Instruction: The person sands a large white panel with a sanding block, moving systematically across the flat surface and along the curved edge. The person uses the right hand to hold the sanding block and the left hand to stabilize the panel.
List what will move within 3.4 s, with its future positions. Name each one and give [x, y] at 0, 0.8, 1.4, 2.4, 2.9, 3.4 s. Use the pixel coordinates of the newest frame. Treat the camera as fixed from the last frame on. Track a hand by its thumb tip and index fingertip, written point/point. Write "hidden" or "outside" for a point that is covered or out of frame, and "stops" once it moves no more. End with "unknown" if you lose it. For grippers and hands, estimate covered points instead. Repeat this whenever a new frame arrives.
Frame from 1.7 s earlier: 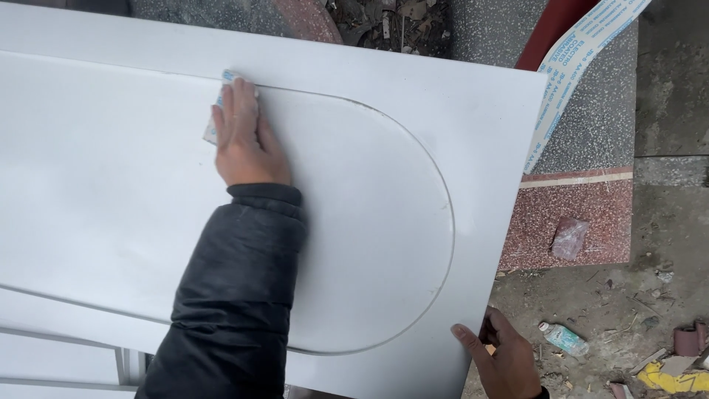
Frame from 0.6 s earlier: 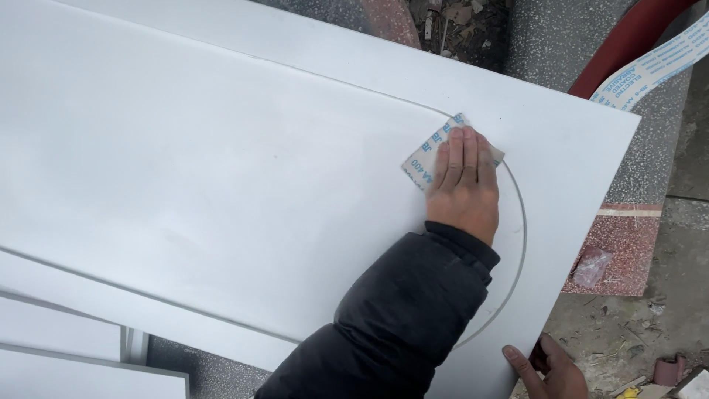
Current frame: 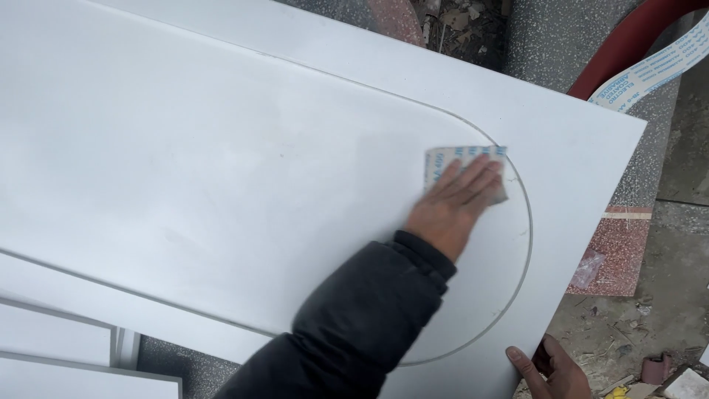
folded sandpaper with blue print: [465, 174] [315, 110] [355, 116] [342, 111] [527, 299] [580, 313]
left hand: [464, 186]/[484, 165] [344, 120]/[342, 91] [378, 126]/[375, 91] [360, 135]/[370, 100] [510, 313]/[530, 297] [515, 267]/[508, 236]
right hand: [514, 351]/[520, 343] [511, 349]/[515, 345] [508, 350]/[512, 347] [509, 351]/[516, 348] [571, 353]/[592, 319] [576, 328]/[592, 315]

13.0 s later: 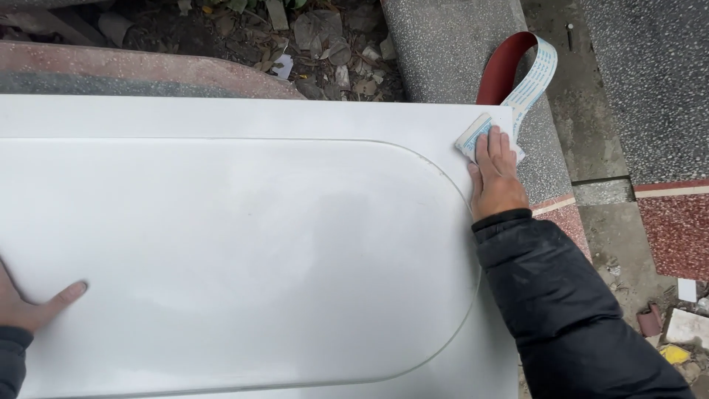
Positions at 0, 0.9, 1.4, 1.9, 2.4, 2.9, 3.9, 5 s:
folded sandpaper with blue print: [486, 141] [489, 218] [478, 260] [425, 240] [365, 185] [335, 160] [283, 175] [331, 186]
left hand: [73, 287]/[13, 256] [74, 294]/[51, 277] unknown
right hand: [470, 180]/[476, 150] [478, 245]/[482, 212] [463, 260]/[470, 228] [423, 262]/[416, 235] [359, 206]/[336, 184] [333, 184]/[314, 161] [274, 209]/[265, 182] [323, 208]/[321, 180]

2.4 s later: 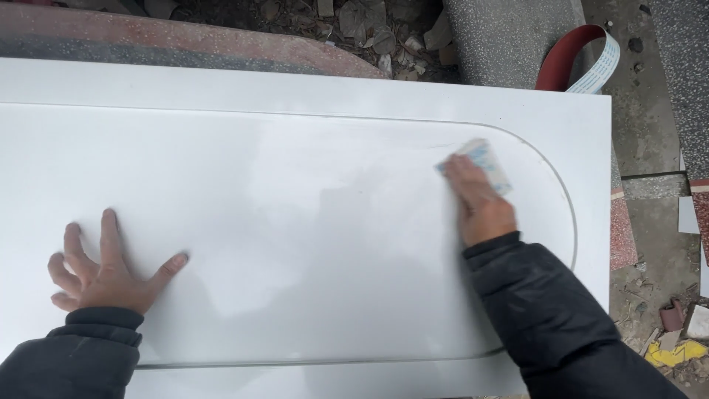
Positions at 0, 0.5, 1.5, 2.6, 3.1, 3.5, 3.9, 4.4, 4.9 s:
folded sandpaper with blue print: [475, 168] [445, 143] [391, 155] [437, 168] [379, 180] [397, 167] [436, 185] [359, 192] [294, 228]
left hand: [186, 255]/[109, 215] [150, 248]/[69, 187] [144, 248]/[60, 188] [145, 249]/[62, 189] [149, 247]/[72, 192] [148, 244]/[63, 187] [147, 246]/[61, 187] stops
right hand: [466, 189]/[445, 166] [438, 167]/[421, 143] [379, 187]/[372, 161] [427, 189]/[426, 162] [366, 218]/[372, 186] [382, 187]/[383, 165] [413, 203]/[425, 178] [355, 231]/[345, 192] [290, 251]/[277, 230]

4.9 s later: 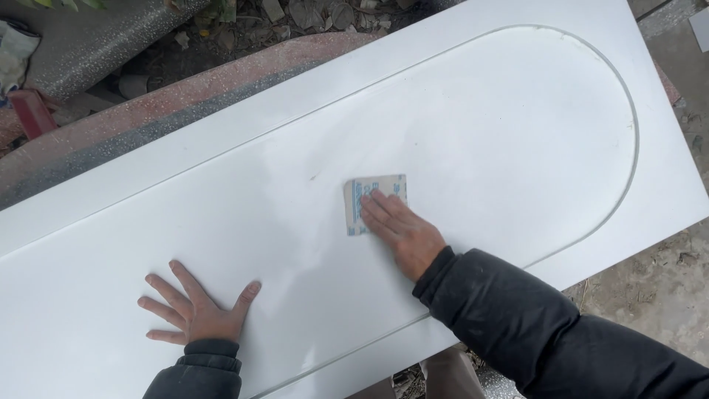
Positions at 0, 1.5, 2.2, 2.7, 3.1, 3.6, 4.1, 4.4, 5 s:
folded sandpaper with blue print: [376, 204] [429, 114] [430, 122] [405, 154] [440, 115] [288, 248] [257, 183] [257, 158] [190, 209]
left hand: [258, 282]/[168, 264] [261, 282]/[171, 265] [263, 284]/[171, 266] [262, 283]/[171, 265] [262, 283]/[171, 267] [265, 285]/[172, 268] [265, 280]/[183, 263] stops
right hand: [382, 225]/[362, 212] [426, 138]/[416, 117] [423, 143]/[417, 128] [420, 184]/[392, 157] [434, 147]/[427, 116] [300, 266]/[278, 260] [265, 204]/[245, 191] [273, 168]/[260, 161] [211, 215]/[193, 210]

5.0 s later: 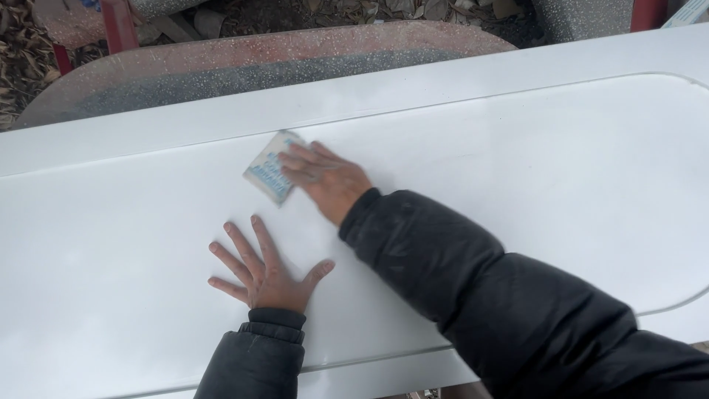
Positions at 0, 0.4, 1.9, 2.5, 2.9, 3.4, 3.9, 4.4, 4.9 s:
folded sandpaper with blue print: [278, 166] [495, 113] [483, 103] [410, 120] [434, 108] [416, 115] [415, 112] [406, 112] [368, 117]
right hand: [297, 179]/[280, 168] [501, 152]/[491, 119] [473, 129]/[468, 121] [432, 130]/[432, 132] [426, 124]/[422, 122] [422, 122]/[416, 122] [422, 119]/[415, 117] [416, 120]/[396, 118] [382, 129]/[362, 129]

